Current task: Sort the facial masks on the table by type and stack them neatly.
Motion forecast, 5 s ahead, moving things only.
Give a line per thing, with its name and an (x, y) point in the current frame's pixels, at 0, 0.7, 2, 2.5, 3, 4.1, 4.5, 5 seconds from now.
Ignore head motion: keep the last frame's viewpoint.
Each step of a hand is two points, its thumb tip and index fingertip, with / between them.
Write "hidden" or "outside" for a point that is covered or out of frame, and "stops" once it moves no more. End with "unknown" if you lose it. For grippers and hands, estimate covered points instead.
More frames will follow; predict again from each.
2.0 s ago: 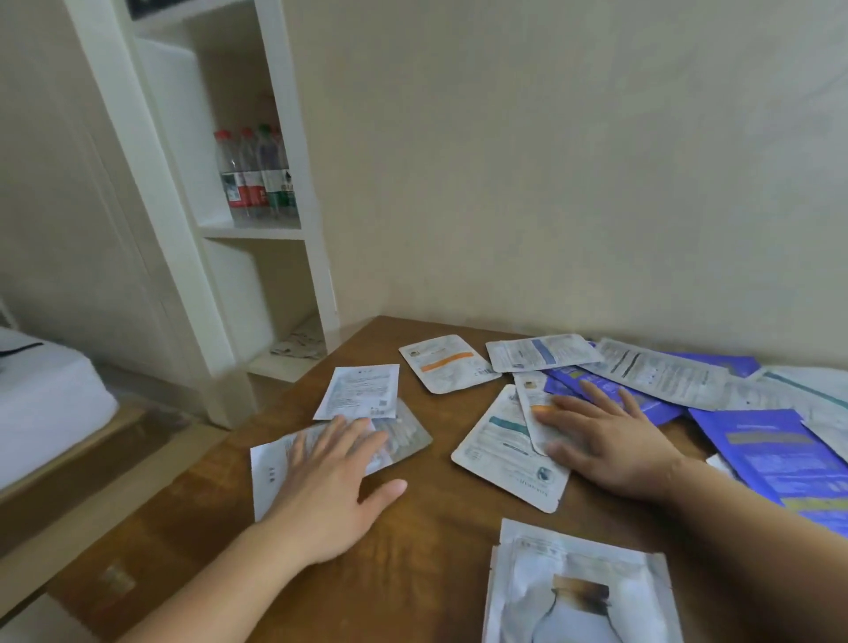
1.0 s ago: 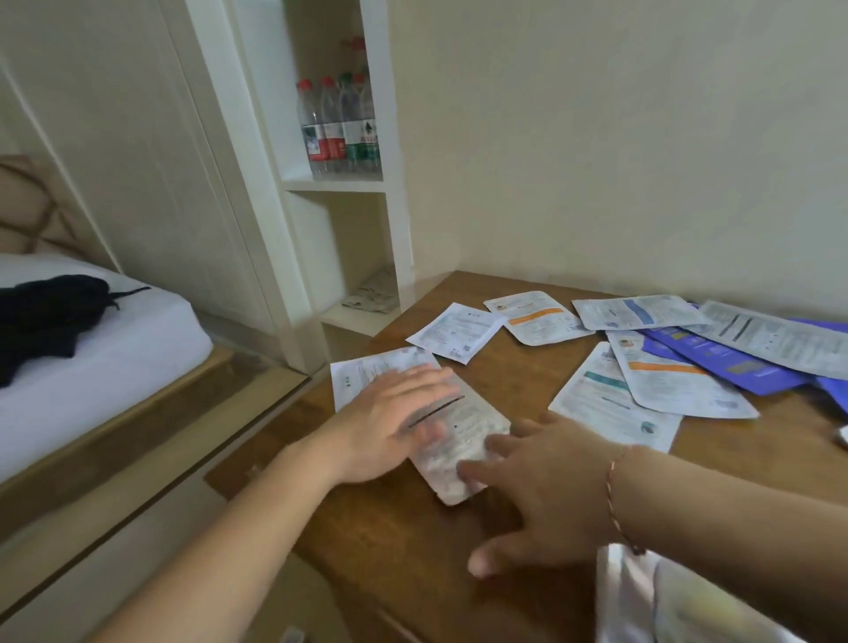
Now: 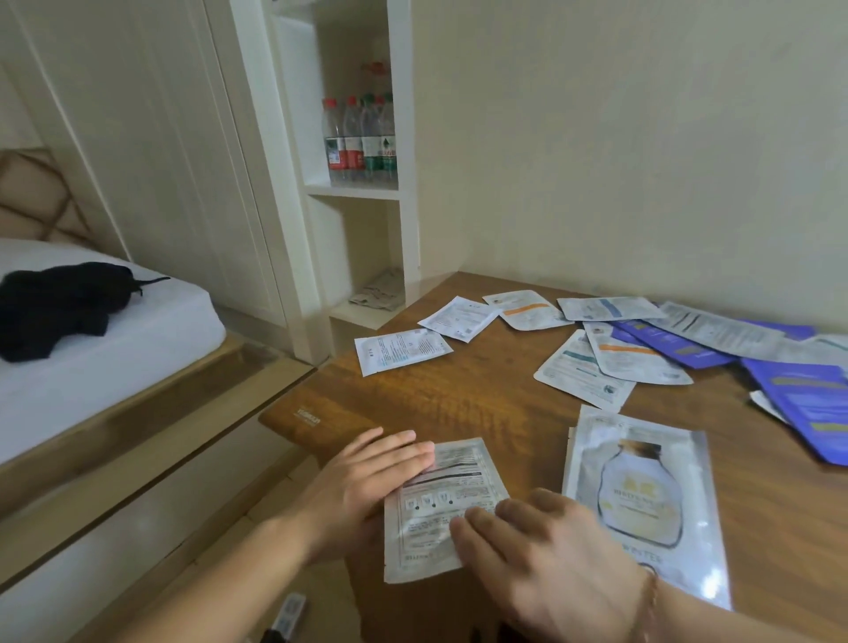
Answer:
silver bird's nest mask packet: (444, 508) (502, 420) (634, 507) (633, 505) (651, 434) stops
left hand: (411, 498)/(434, 449) (483, 463)/(468, 409) (655, 498)/(592, 420) (709, 530)/(598, 418) (682, 368)/(672, 336) (724, 388)/(750, 366) outside outside
right hand: (479, 526)/(471, 517) (521, 346)/(519, 344) (650, 488)/(659, 419) (643, 486)/(669, 424) (691, 358)/(711, 340) outside outside outside

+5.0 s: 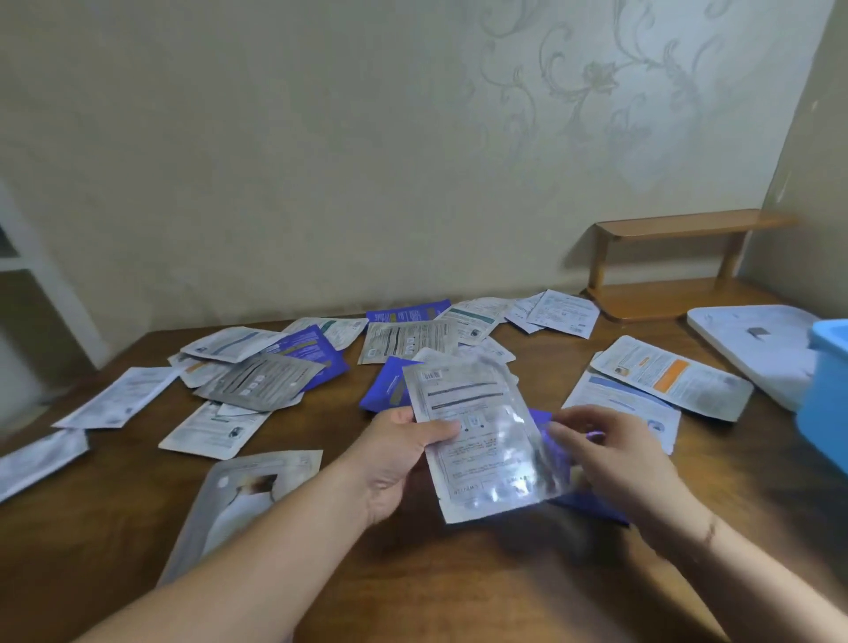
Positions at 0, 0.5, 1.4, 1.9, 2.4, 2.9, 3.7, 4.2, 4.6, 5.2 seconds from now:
silver bird's nest mask packet: (482, 436) (495, 519) (212, 560) (222, 564) (198, 564) (214, 558) (202, 547) stops
silver bird's nest mask packet: (260, 379) (260, 379) (260, 379) (260, 379) (260, 379) (260, 379) (290, 397) (496, 598) outside (282, 552)
left hand: (461, 429)/(464, 412) (426, 503)/(469, 441) (154, 623)/(165, 574) outside/(224, 546) (122, 578)/(162, 498) outside/(248, 559) (282, 593)/(327, 551) outside/(465, 573) outside (222, 639)/(208, 611)
right hand: (551, 424)/(548, 430) (528, 426)/(460, 475) (236, 492)/(262, 441) (226, 492)/(256, 445) (244, 505)/(280, 437) (228, 449)/(266, 471) (320, 422)/(316, 431) outside outside (308, 449)/(321, 407)

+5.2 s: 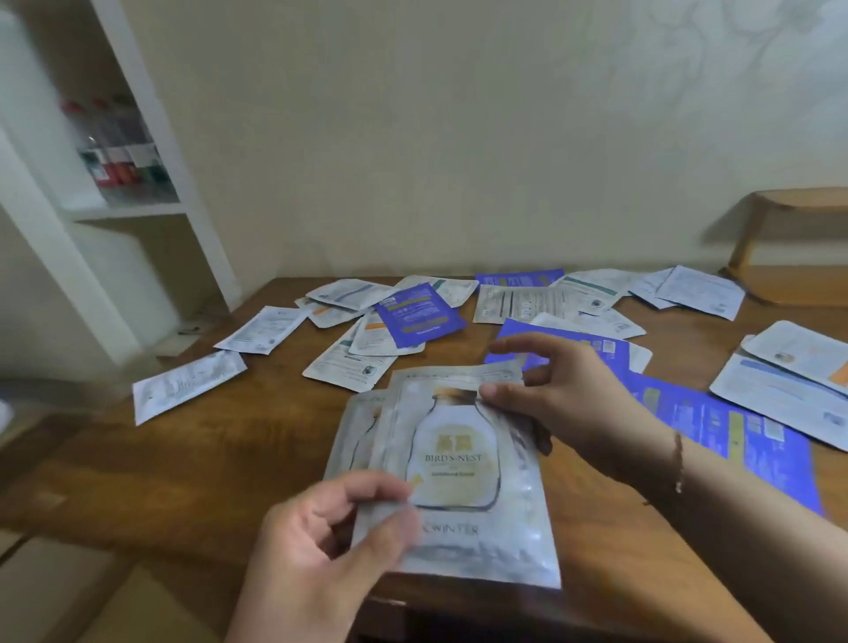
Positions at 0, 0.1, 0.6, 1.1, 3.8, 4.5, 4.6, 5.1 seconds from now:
silver bird's nest mask packet: (460, 471) (404, 446) (387, 465) (391, 465) (298, 437) stops
silver bird's nest mask packet: (525, 305) (525, 305) (525, 305) (525, 305) (518, 306) (535, 307) (571, 306) (680, 340)
purple mask packet: (570, 347) (570, 347) (570, 347) (570, 347) (570, 347) (548, 347) (554, 352) (479, 360)
left hand: (440, 527)/(418, 504) (357, 501)/(356, 481) (331, 506)/(337, 494) (344, 480)/(335, 429) (486, 395)/(507, 403) (618, 372)/(603, 335) (612, 382)/(595, 343) (660, 420)/(655, 375)
right hand: (478, 384)/(485, 348) (426, 371)/(436, 344) (410, 394)/(418, 363) (376, 455)/(400, 383) (546, 302)/(570, 306) (578, 320)/(566, 318) (607, 325)/(594, 321) (678, 379)/(671, 353)

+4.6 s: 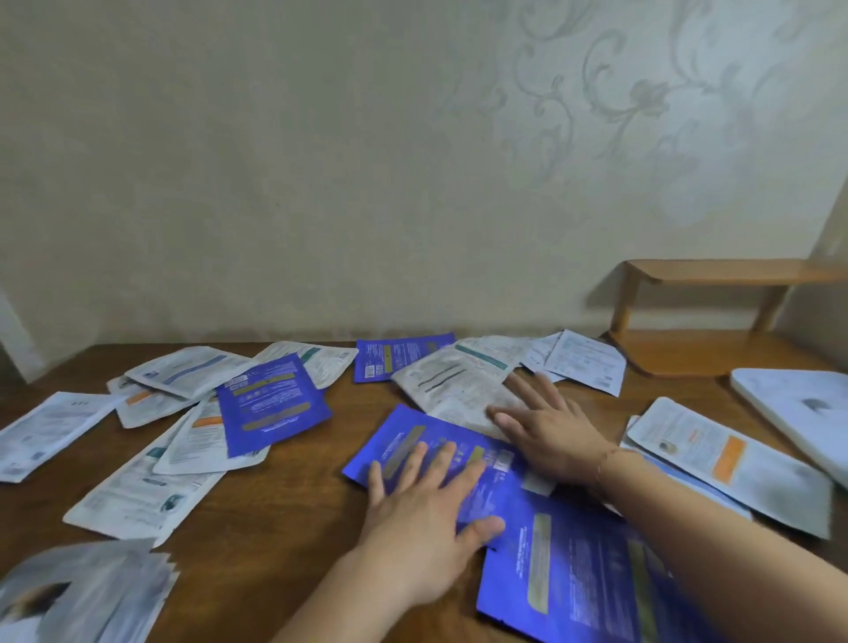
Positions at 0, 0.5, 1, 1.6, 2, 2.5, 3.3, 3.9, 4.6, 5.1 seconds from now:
silver bird's nest mask packet: (458, 387) (572, 434) (618, 571) outside outside outside outside outside outside outside
purple mask packet: (583, 563) (583, 563) (485, 561) (462, 566) stops
purple mask packet: (431, 461) (333, 476) stops
left hand: (497, 505)/(480, 443) (552, 570)/(545, 494) outside/(556, 528) outside outside outside outside outside outside outside
right hand: (496, 414)/(483, 404) (572, 488)/(563, 450) outside unknown

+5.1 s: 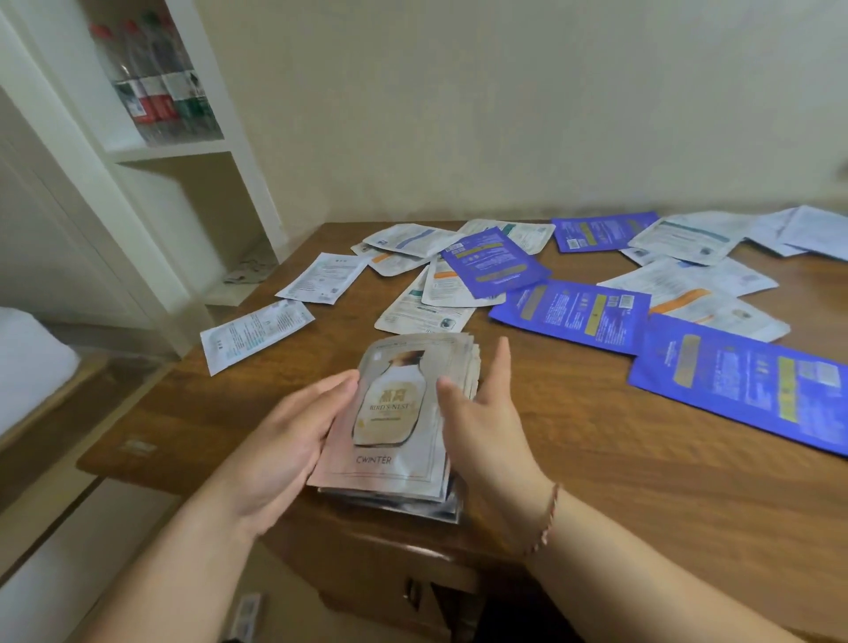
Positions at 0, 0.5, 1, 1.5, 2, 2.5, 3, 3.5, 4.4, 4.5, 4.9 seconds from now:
purple mask packet: (745, 383) (745, 383) (737, 537) (760, 468) (588, 479) (556, 457) (547, 450) (559, 460) (549, 458) (560, 455) (579, 455)
purple mask packet: (572, 314) (572, 314) (572, 314) (572, 314) (572, 314) (572, 314) (573, 312) outside outside outside outside
left hand: (374, 383)/(382, 371) (385, 392)/(366, 332) outside/(719, 494) (713, 551)/(709, 485) (557, 529)/(558, 485) (600, 588)/(565, 537) (606, 572)/(602, 518) outside/(727, 520) (667, 519)/(598, 416) (671, 505)/(607, 410) (728, 539)/(655, 424)
right hand: (435, 371)/(497, 325) (528, 361)/(538, 320) (768, 591)/(715, 522) outside/(821, 454) (610, 394)/(602, 362) (562, 422)/(549, 365) (613, 371)/(599, 326) outside outside outside outside/(839, 531)

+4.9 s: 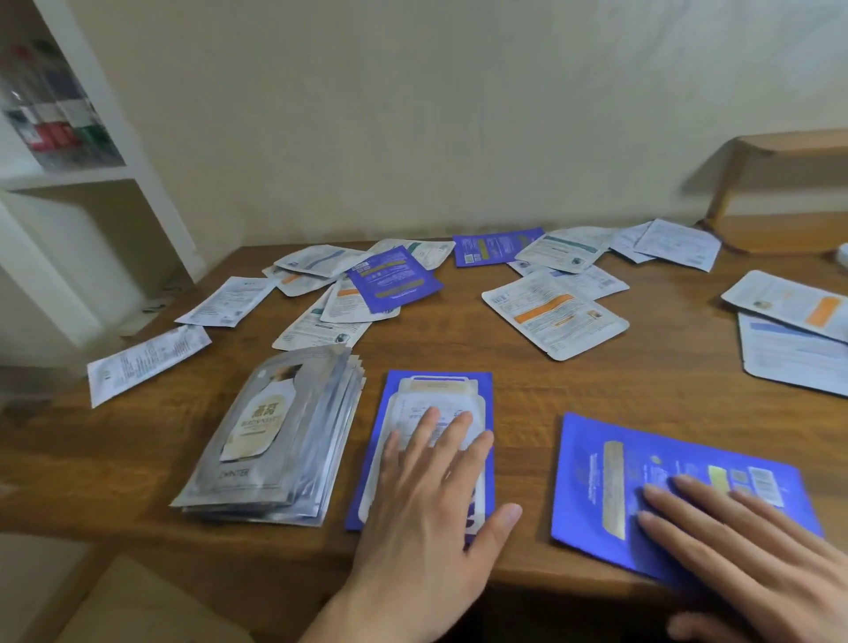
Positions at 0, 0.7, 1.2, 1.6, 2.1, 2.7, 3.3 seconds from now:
purple mask packet: (682, 497) (561, 362) (436, 440) (436, 452) (433, 455) (429, 410) (429, 410)
purple mask packet: (394, 278) (394, 278) (394, 278) (394, 278) (394, 278) (394, 278) (415, 303)
left hand: (524, 505)/(495, 414) (526, 440)/(518, 414) (394, 509)/(391, 471) (397, 537)/(386, 512) (390, 534)/(379, 528) (328, 309)/(336, 304) (375, 327)/(373, 281)
right hand: (655, 601)/(633, 490) (615, 364)/(582, 331) (474, 379)/(475, 344) (452, 398)/(456, 361) (442, 425)/(452, 386) (432, 306)/(402, 276) (451, 316)/(448, 321)

